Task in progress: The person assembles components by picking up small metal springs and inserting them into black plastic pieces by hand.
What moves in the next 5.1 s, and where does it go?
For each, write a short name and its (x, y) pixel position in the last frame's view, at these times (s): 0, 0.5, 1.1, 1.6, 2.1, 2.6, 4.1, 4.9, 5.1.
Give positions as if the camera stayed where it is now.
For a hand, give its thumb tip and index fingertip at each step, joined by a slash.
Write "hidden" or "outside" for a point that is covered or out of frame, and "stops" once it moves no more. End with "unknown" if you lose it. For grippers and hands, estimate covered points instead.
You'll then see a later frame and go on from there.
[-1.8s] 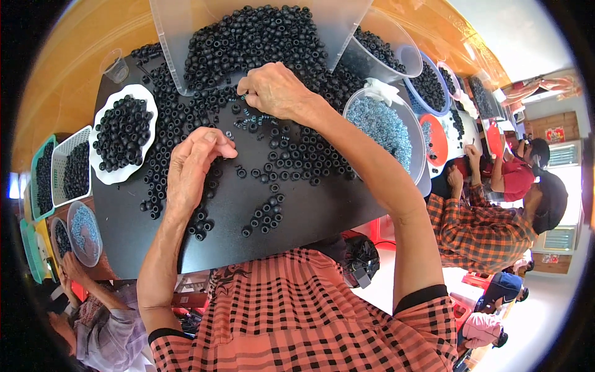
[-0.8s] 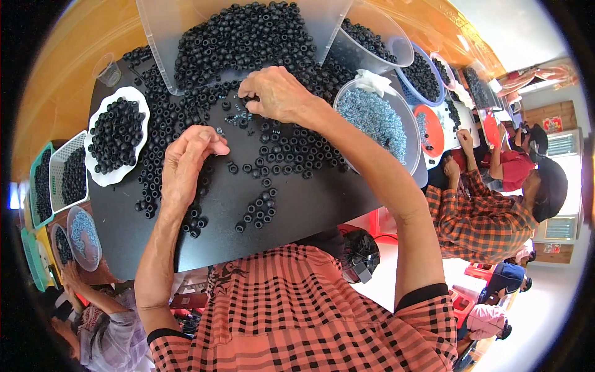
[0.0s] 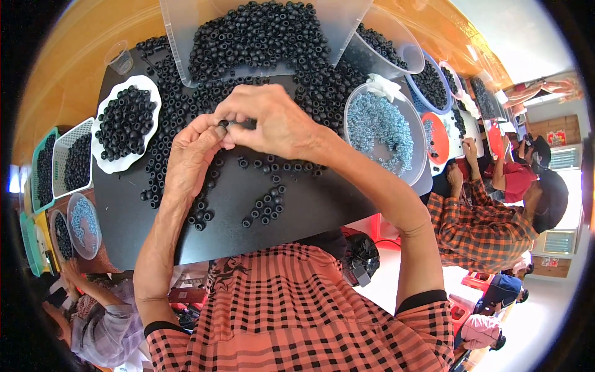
small bluish metal spring: hidden hidden hidden hidden hidden hidden (250, 82) (227, 125) hidden
right hand: (235, 130)/(225, 115) (257, 88)/(253, 87) (257, 91)/(253, 85) (257, 95)/(252, 88) (232, 122)/(225, 117) (229, 129)/(225, 121) (258, 89)/(254, 82) (237, 127)/(229, 121) (236, 126)/(228, 123)

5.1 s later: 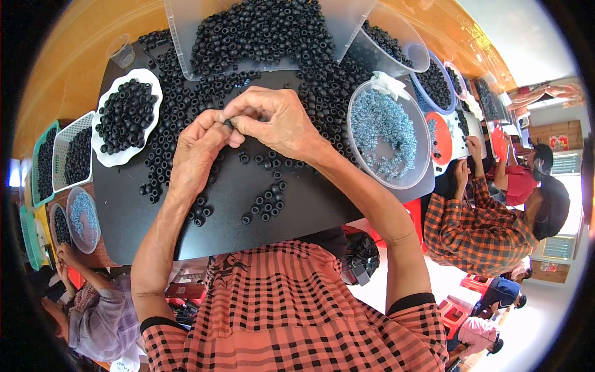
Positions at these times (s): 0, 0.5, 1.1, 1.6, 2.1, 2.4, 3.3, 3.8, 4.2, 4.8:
black plastic piece: (228, 124) (228, 122) (229, 124) (231, 130) hidden hidden (233, 128) (235, 124) (244, 120) hidden
right hand: (238, 121)/(230, 117) (235, 123)/(229, 112) (235, 132)/(230, 114) (235, 134)/(230, 115) (238, 130)/(239, 121) (243, 114)/(239, 112) (238, 130)/(229, 118) (237, 136)/(234, 113) (248, 126)/(250, 108) (336, 52)/(334, 43)

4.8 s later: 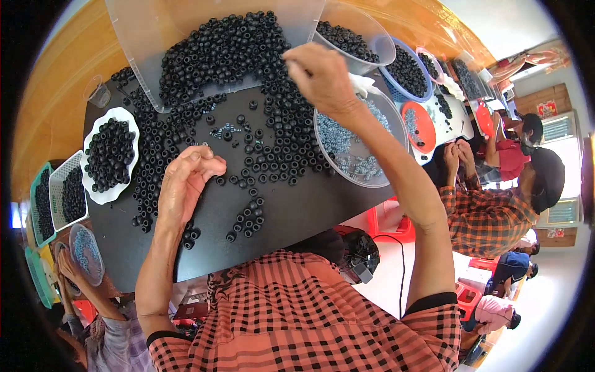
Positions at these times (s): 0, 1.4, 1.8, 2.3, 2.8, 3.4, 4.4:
black plastic piece: hidden hidden (204, 138) (203, 145) stops
left hand: (192, 152)/(211, 153) (191, 150)/(206, 149) (194, 147)/(205, 143) (193, 146)/(205, 139) (200, 158)/(208, 147) (196, 153)/(204, 145) (198, 149)/(212, 146)
right hand: (296, 61)/(294, 53) (229, 116)/(221, 108) (213, 144)/(195, 131) (207, 145)/(199, 137) (240, 113)/(238, 105) (219, 129)/(214, 127) (212, 148)/(208, 140)

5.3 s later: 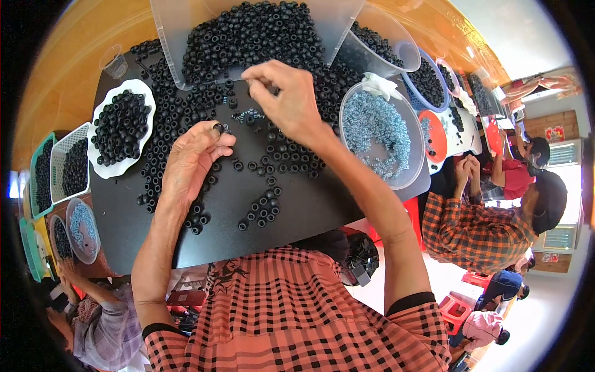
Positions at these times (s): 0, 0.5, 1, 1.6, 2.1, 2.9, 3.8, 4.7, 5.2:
black plastic piece: (218, 129) (222, 131) (221, 130) (227, 134) (226, 135) (225, 129) (230, 136) (230, 136) hidden
left hand: (211, 131)/(220, 127) (217, 135)/(226, 128) (214, 133)/(225, 129) (221, 138)/(231, 134) (222, 138)/(231, 135) (215, 135)/(227, 127) (221, 142)/(231, 134) (216, 140)/(229, 131) (218, 136)/(233, 135)
right hand: (253, 88)/(246, 82) (236, 96)/(234, 93) (228, 119)/(225, 111) (239, 132)/(228, 128) (235, 133)/(229, 125) (234, 142)/(225, 115) (236, 143)/(227, 125) (234, 144)/(228, 123) (311, 75)/(316, 61)

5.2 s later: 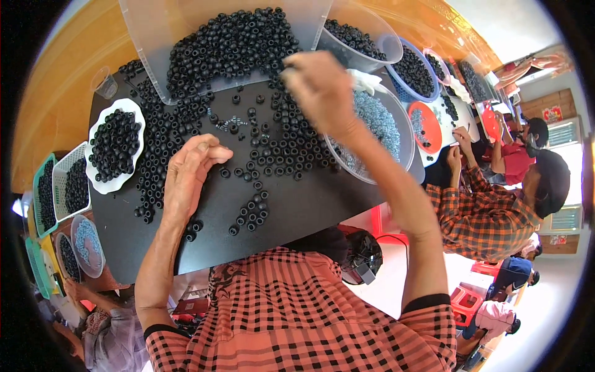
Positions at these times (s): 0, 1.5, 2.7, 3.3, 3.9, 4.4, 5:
black plastic piece: hidden (237, 125) (237, 138) (230, 136) (229, 134) (193, 113) (177, 107)
left hand: (203, 146)/(217, 143) (214, 114)/(215, 103) (237, 143)/(244, 132) (231, 140)/(239, 129) (222, 133)/(232, 128) (189, 120)/(196, 110) (172, 113)/(180, 106)
right hand: (286, 77)/(289, 64) (249, 124)/(245, 118) (242, 137)/(238, 131) (240, 140)/(237, 132) (241, 131)/(236, 123) (241, 92)/(243, 86) (215, 101)/(215, 96)

